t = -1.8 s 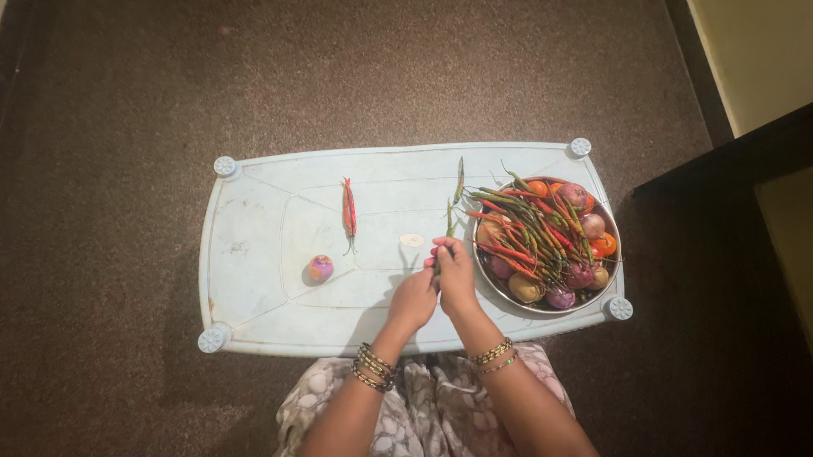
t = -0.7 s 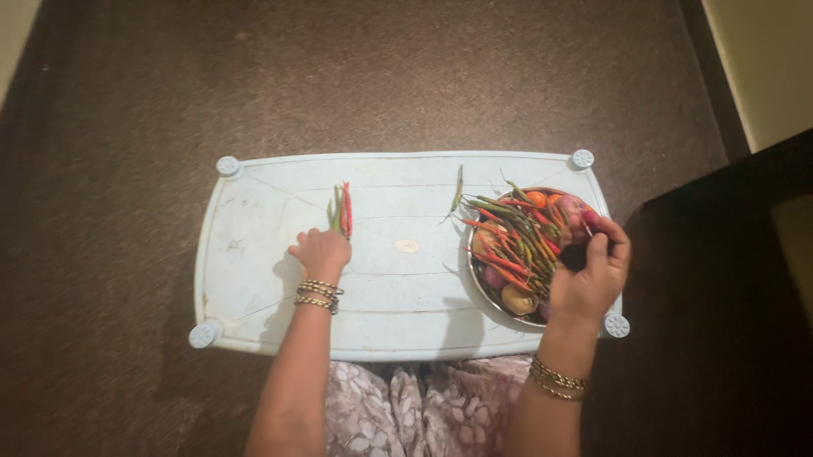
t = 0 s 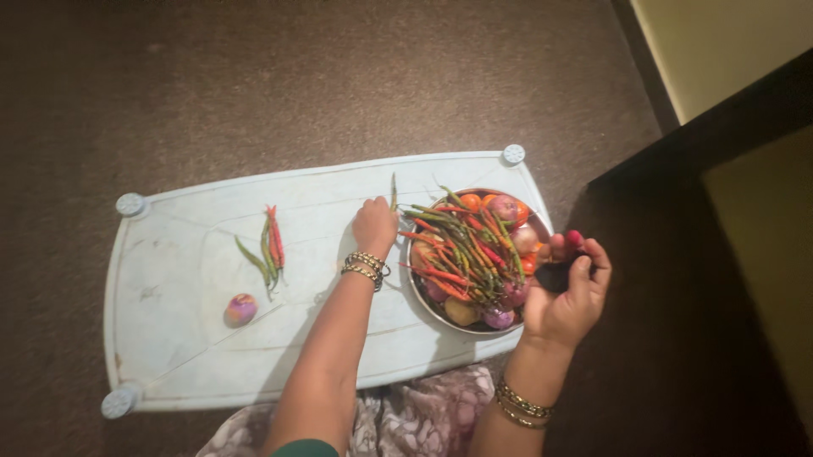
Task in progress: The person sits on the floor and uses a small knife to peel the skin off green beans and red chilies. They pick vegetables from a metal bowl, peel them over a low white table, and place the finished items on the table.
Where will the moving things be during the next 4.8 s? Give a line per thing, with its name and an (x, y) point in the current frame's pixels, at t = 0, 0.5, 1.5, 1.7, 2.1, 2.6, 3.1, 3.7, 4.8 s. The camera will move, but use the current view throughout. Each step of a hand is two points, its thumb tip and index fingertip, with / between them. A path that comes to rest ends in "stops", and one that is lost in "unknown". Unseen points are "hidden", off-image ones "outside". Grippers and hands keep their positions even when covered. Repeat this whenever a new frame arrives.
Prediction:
pair of green chilies: (393, 194) (402, 192) (426, 208) (446, 226) (476, 248) (478, 251) (457, 234) (370, 272) (368, 282)
small dark cloth: (554, 275) (547, 274) (553, 276) (553, 283) hidden hidden hidden (387, 299) (387, 298)
left hand: (399, 214)/(384, 210) (391, 211)/(388, 206) (403, 222)/(406, 218) (419, 232)/(419, 229) (441, 250)/(441, 248) (456, 269)/(445, 260) (441, 249)/(436, 243) (360, 300)/(376, 301) (365, 307)/(376, 314)
right hand: (586, 258)/(592, 247) (576, 256)/(581, 244) (585, 258)/(589, 245) (583, 264)/(588, 252) (482, 268)/(478, 260) (471, 277)/(474, 269) (478, 273)/(482, 268) (373, 270)/(373, 273) (374, 273)/(373, 277)

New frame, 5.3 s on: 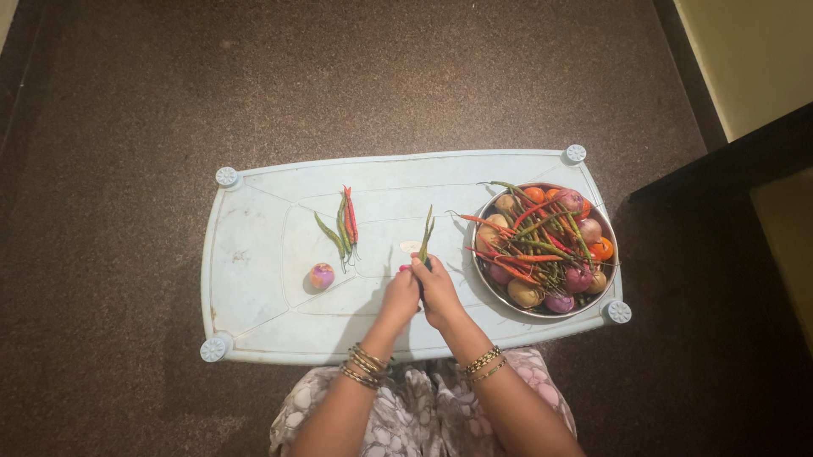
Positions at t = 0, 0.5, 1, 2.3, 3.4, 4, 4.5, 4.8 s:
pair of green chilies: (426, 241) (459, 271) (437, 249) (431, 248) (438, 248) (436, 260) (437, 248) (453, 267)
small dark cloth: (423, 270) (466, 259) (424, 265) (423, 267) (436, 267) (461, 245) (434, 268) (462, 255)
left hand: (415, 273)/(421, 284) (447, 299)/(444, 313) (422, 272)/(430, 286) (429, 279)/(429, 287) (432, 277)/(430, 289) (431, 280)/(434, 294) (430, 274)/(430, 289) (443, 287)/(441, 300)
right hand: (416, 261)/(412, 257) (475, 224)/(469, 225) (425, 251)/(415, 249) (424, 258)/(418, 255) (435, 251)/(430, 246) (478, 228)/(468, 228) (434, 246)/(428, 243) (470, 226)/(461, 224)

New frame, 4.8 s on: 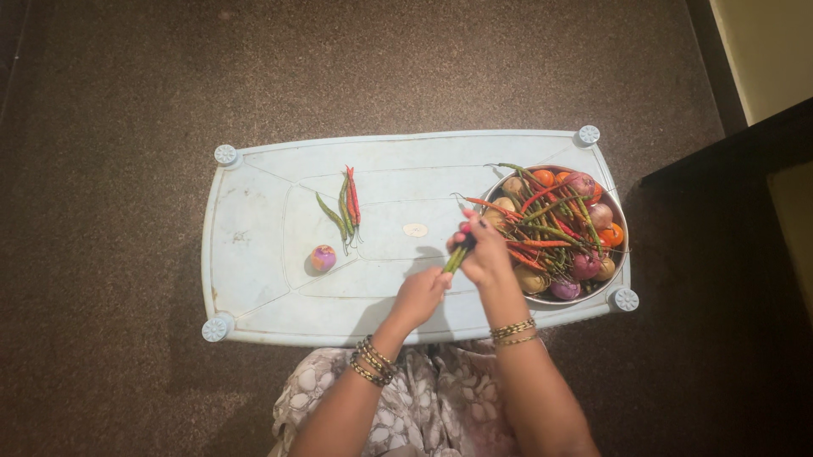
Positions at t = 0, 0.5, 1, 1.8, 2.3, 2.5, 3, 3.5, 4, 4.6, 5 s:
pair of green chilies: (457, 255) (427, 228) (440, 231) (422, 226) (434, 230) (440, 233) (454, 252) (421, 229) (441, 229) stops
small dark cloth: (466, 242) (415, 250) (430, 249) (429, 258) (434, 263) (437, 259) (465, 241) (421, 248) (439, 246) (473, 231) (440, 250)
left hand: (447, 275)/(445, 288) (420, 255)/(425, 266) (436, 264)/(432, 269) (420, 254)/(431, 258) (431, 259)/(428, 268) (434, 260)/(431, 270) (441, 271)/(436, 282) (418, 254)/(425, 260) (430, 262)/(428, 267) (434, 262)/(443, 270) (430, 260)/(437, 268)
right hand: (475, 213)/(466, 211) (422, 244)/(410, 239) (434, 239)/(425, 234) (434, 235)/(424, 236) (437, 236)/(426, 235) (443, 235)/(433, 234) (475, 215)/(468, 215) (420, 248)/(415, 235) (428, 246)/(445, 216) (482, 216)/(487, 206) (440, 235)/(428, 229)

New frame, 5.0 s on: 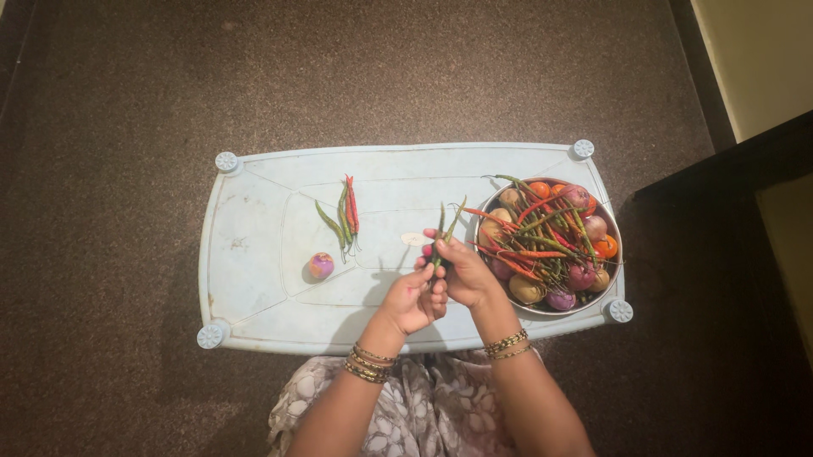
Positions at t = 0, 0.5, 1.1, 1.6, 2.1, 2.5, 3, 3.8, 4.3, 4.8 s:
pair of green chilies: (442, 239) (456, 256) (420, 228) (441, 235) (459, 268) (433, 239) (438, 238) (467, 259) (447, 243) (457, 262)
small dark cloth: (441, 256) (461, 248) (421, 260) (430, 264) (464, 251) (453, 251) (437, 271) (481, 244) (442, 252) (470, 252)
left hand: (430, 266)/(437, 274) (441, 272)/(447, 282) (419, 264)/(427, 269) (433, 274)/(432, 273) (451, 286)/(446, 290) (429, 265)/(439, 271) (433, 269)/(437, 279) (451, 284)/(455, 295) (430, 269)/(437, 281) (440, 274)/(448, 286)
right hand: (441, 242)/(429, 236) (467, 225)/(461, 223) (434, 247)/(423, 240) (431, 252)/(424, 249) (469, 231)/(466, 223) (471, 229)/(458, 228) (441, 247)/(431, 249) (500, 221)/(484, 221) (451, 251)/(432, 235) (482, 224)/(472, 226)

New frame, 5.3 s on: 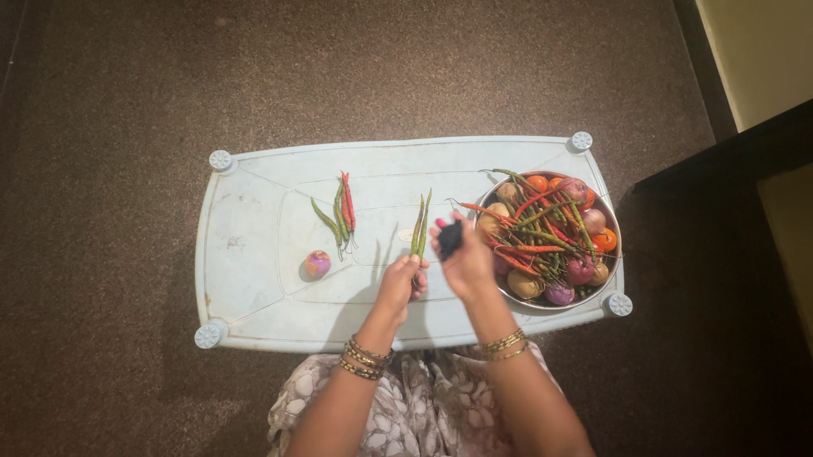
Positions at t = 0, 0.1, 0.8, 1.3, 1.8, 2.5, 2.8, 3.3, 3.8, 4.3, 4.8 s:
pair of green chilies: (420, 230) (423, 225) (440, 236) (432, 248) (419, 225) (451, 260) (455, 255) (437, 226) (458, 260) (422, 225) (441, 227)
small dark cloth: (450, 239) (423, 253) (437, 257) (481, 233) (447, 244) (454, 255) (483, 234) (427, 252) (468, 249) (419, 254) (431, 255)
left hand: (415, 258)/(424, 267) (417, 261)/(427, 267) (437, 273)/(435, 274) (425, 268)/(425, 273) (415, 255)/(423, 262) (446, 274)/(440, 283) (446, 273)/(452, 286) (429, 260)/(436, 269) (446, 280)/(454, 291) (420, 255)/(427, 263) (435, 263)/(439, 273)
right hand: (472, 222)/(453, 219) (436, 239)/(421, 233) (440, 238)/(435, 234) (498, 216)/(490, 209) (469, 218)/(442, 218) (459, 227)/(455, 224) (504, 213)/(488, 208) (432, 239)/(422, 234) (476, 217)/(469, 215) (424, 247)/(415, 240) (434, 240)/(428, 236)

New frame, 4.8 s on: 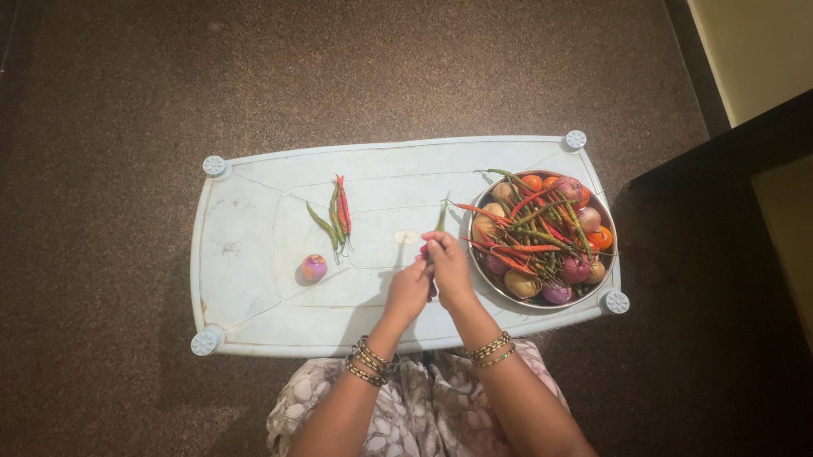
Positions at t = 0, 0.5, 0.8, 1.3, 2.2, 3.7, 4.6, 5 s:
pair of green chilies: (438, 230) (456, 258) (424, 228) (421, 229) (450, 252) (436, 247) (436, 232) (450, 265)
small dark cloth: (428, 258) (467, 240) (434, 252) (421, 262) (473, 232) (479, 229) (432, 258) (455, 252)
left hand: (433, 266)/(436, 276) (445, 282)/(450, 287) (421, 257)/(431, 265) (419, 262)/(427, 270) (438, 277)/(441, 288) (421, 272)/(428, 282) (433, 272)/(430, 272) (445, 283)/(437, 291)
right hand: (431, 243)/(425, 239) (477, 221)/(474, 210) (443, 233)/(431, 228) (422, 247)/(414, 249) (491, 219)/(476, 214) (505, 213)/(489, 210) (433, 242)/(429, 237) (460, 228)/(456, 223)

